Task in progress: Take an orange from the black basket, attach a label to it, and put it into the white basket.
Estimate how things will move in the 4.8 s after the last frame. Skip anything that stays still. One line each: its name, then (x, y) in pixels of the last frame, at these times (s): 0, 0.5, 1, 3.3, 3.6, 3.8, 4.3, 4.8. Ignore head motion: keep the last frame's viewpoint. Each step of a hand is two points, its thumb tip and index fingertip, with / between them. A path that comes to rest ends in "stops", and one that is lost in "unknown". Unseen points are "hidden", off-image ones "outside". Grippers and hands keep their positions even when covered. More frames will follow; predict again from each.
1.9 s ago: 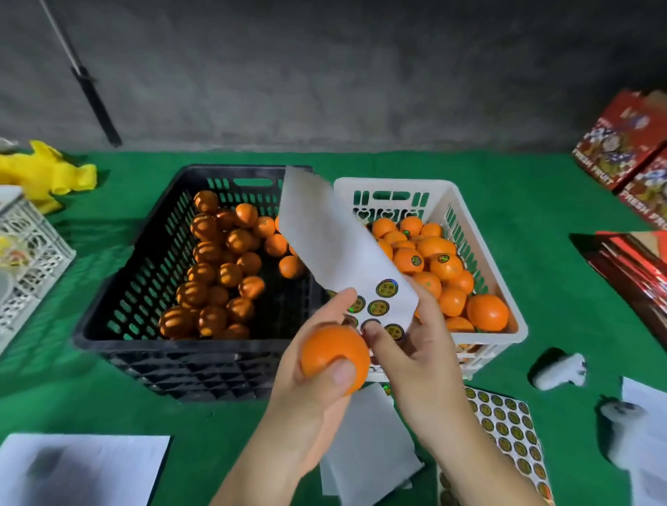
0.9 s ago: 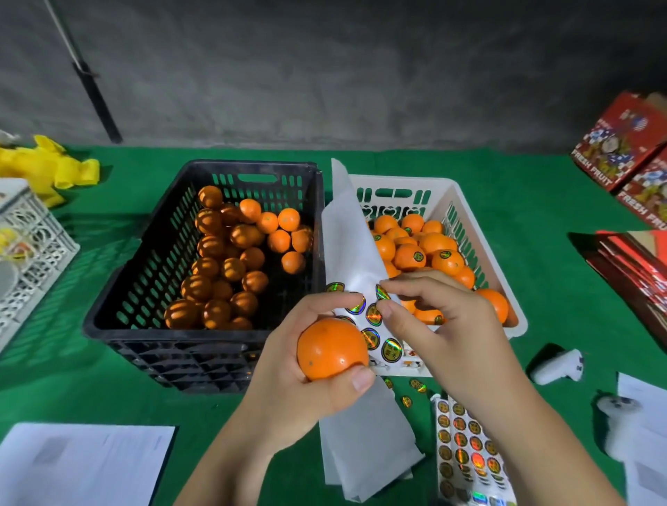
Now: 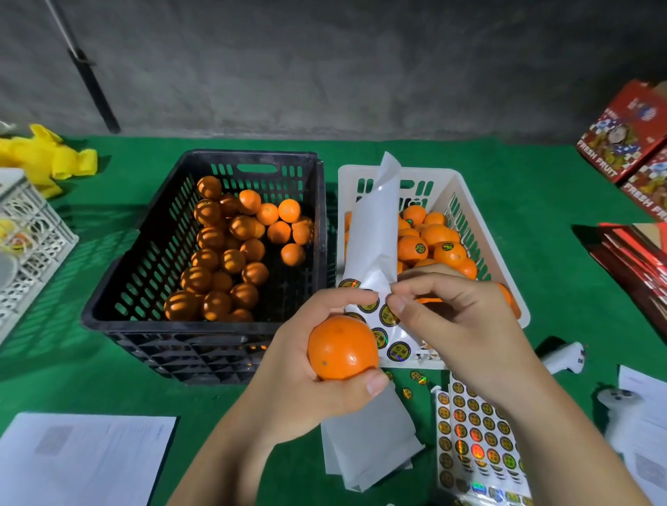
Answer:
white sticker sheet: (373, 259) (351, 257) (336, 271) (340, 253) (345, 245) (356, 244) (353, 283) (339, 294)
orange: (343, 348) (345, 328) (342, 335) (453, 302) stops
orange: hidden hidden hidden hidden (270, 234) (286, 261) (312, 300) (327, 327)
left hand: (380, 375)/(369, 294) (397, 347)/(361, 273) (318, 291)/(336, 270) unknown
right hand: (398, 298)/(389, 298) (380, 317)/(369, 299) (346, 357)/(346, 300) (375, 267)/(367, 266) (381, 263)/(374, 271) (387, 263)/(378, 261) (389, 280)/(393, 257) (375, 312)/(364, 312)

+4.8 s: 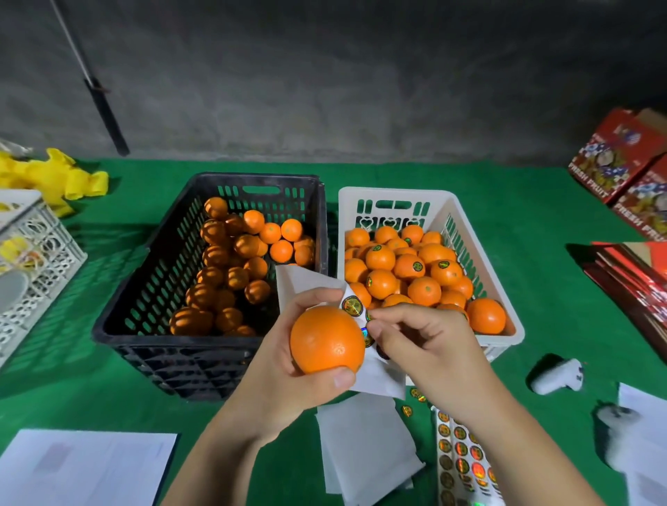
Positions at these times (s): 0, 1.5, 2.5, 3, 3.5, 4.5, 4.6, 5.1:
white sticker sheet: (339, 308) (321, 297) (340, 284) (320, 271) (319, 269) (353, 299) (354, 299) (336, 270)
orange: (327, 340) (341, 364) (456, 274) stops
orange: hidden hidden hidden hidden hidden (304, 301) (309, 310) (316, 315)
left hand: (354, 373)/(334, 295) (320, 315)/(337, 315) (302, 281)/(318, 271) (280, 285)/(264, 249) (273, 287)/(249, 269) (313, 270)/(342, 294) (321, 302)/(329, 299) (329, 328)/(332, 292)
right hand: (372, 326)/(362, 325) (338, 409)/(348, 327) (365, 275)/(348, 280) (340, 281)/(338, 282) (340, 281)/(343, 295) (376, 301)/(406, 252) (378, 307)/(378, 270) (359, 334)/(369, 306)

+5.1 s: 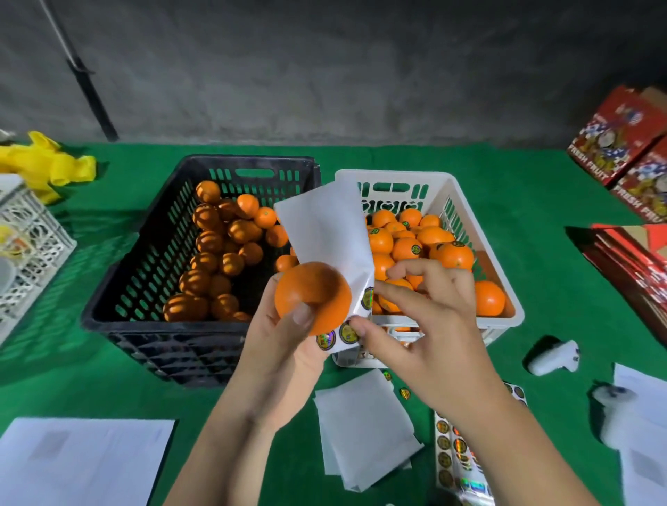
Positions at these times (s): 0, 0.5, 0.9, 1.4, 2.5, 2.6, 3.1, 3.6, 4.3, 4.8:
white sticker sheet: (333, 250) (360, 230) (362, 250) (346, 255) (332, 279) (334, 276) (333, 254) (324, 266) (381, 253) (395, 298)
orange: (313, 297) (349, 301) (343, 301) (351, 302) hidden hidden hidden hidden hidden hidden
orange: hidden hidden hidden hidden hidden hidden hidden hidden (306, 273) (325, 291)
left hand: (326, 309)/(329, 274) (372, 330)/(346, 277) (374, 329)/(337, 272) (382, 314)/(346, 278) (292, 280)/(300, 264) (292, 269)/(301, 253) (258, 273)/(268, 243) (256, 276)/(259, 250) (316, 247)/(331, 242) (363, 310)/(326, 246)
right hand: (357, 317)/(368, 288) (388, 303)/(370, 307) (435, 277)/(422, 283) (365, 348)/(373, 277) (384, 252)/(361, 263) (395, 249)/(355, 255) (357, 261)/(366, 285) (350, 270)/(360, 290) (416, 270)/(407, 258) (442, 253)/(465, 226)

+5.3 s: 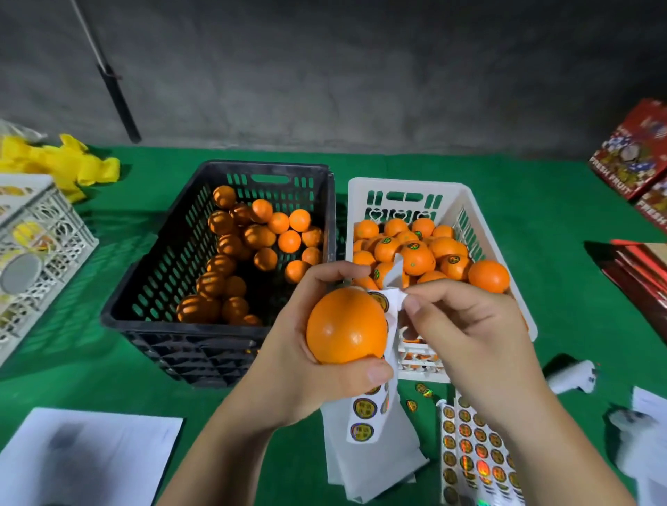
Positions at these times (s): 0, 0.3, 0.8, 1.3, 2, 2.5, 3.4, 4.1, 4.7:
white sticker sheet: (381, 360) (380, 375) (375, 382) (374, 381) (356, 342) (338, 282) (341, 264) (350, 279) (323, 270)
orange: (347, 328) (352, 316) (349, 317) (340, 311) (395, 283) (388, 251) (380, 212) stops
orange: (297, 271) (297, 271) (297, 271) (297, 271) (297, 271) (297, 271) hidden (285, 273) (305, 310)
left hand: (382, 365)/(363, 272) (402, 346)/(361, 255) (385, 324)/(362, 273) (380, 312)/(357, 270) (318, 299)/(342, 297) (288, 263)/(315, 257) (295, 286)/(299, 263) (298, 273)/(305, 258) (337, 314)/(340, 267)
right hand: (405, 302)/(394, 305) (404, 300)/(394, 290) (376, 331)/(370, 291) (356, 356)/(361, 279) (385, 296)/(396, 242) (395, 233)/(376, 272) (363, 262)/(383, 240) (379, 265)/(372, 256) (367, 304)/(365, 296)

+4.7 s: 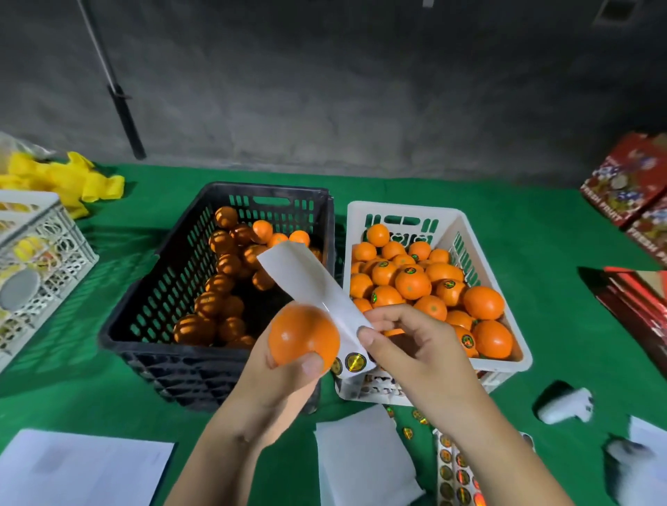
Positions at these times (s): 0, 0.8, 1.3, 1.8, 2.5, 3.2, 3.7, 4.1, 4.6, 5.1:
white sticker sheet: (321, 297) (356, 331) (354, 318) (338, 312) (310, 320) (340, 309) (347, 315) (374, 287) stops
orange: (303, 338) (319, 369) (307, 359) (309, 342) (330, 361) (434, 248) (410, 237) stops
orange: hidden hidden hidden hidden (285, 279) (285, 279) (285, 279) (288, 271) (292, 260) (296, 246)
left hand: (334, 342)/(338, 295) (344, 400)/(348, 332) (340, 407)/(343, 339) (340, 391)/(335, 323) (332, 331)/(360, 340) (307, 307)/(320, 279) (315, 303)/(320, 279) (301, 287)/(307, 265) (282, 302)/(296, 271) (317, 247)/(307, 250)
right hand: (364, 332)/(361, 324) (391, 351)/(383, 361) (383, 358)/(371, 355) (420, 309)/(421, 309) (330, 407)/(332, 334) (429, 270)/(449, 221) (384, 294)/(373, 290) (397, 283)/(399, 306) (395, 285)/(397, 306) (405, 283)/(398, 294)

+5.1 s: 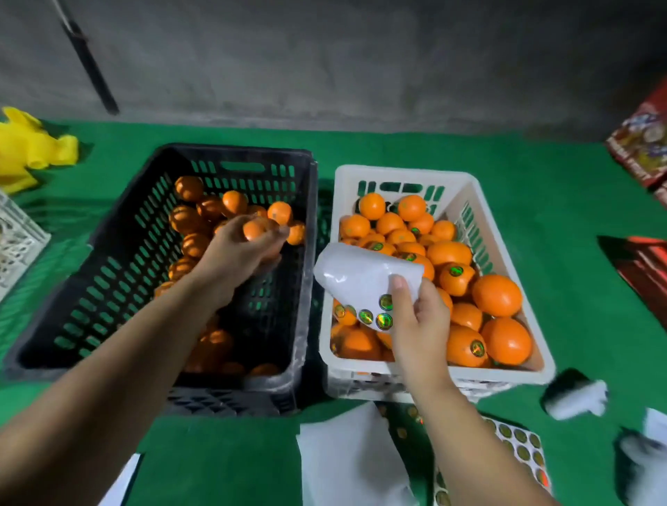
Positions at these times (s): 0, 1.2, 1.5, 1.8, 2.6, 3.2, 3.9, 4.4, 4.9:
white sticker sheet: (367, 282) (319, 333) (301, 338) (286, 330) (246, 282) (306, 296) (366, 262) (348, 269) (350, 267)
orange: (261, 233) (313, 457) (306, 470) (310, 442) (423, 298) hidden hidden hidden hidden
orange: (238, 260) (238, 260) (238, 260) (238, 260) (238, 260) (238, 260) (238, 260) (252, 256) (267, 251)
left hand: (289, 233)/(277, 235) (376, 479)/(346, 350) (356, 493)/(352, 343) (253, 397)/(336, 331) (258, 304)/(264, 274) (320, 326)/(314, 300) (288, 243)/(288, 242) (247, 280)/(239, 246) (281, 260)/(251, 235)
right hand: (402, 279)/(392, 292) (438, 356)/(422, 376) (367, 428)/(358, 400) (308, 475)/(338, 365) (415, 323)/(426, 260) (413, 241)/(417, 230) (352, 284)/(353, 264) (338, 288)/(338, 308) (336, 290)/(335, 303)

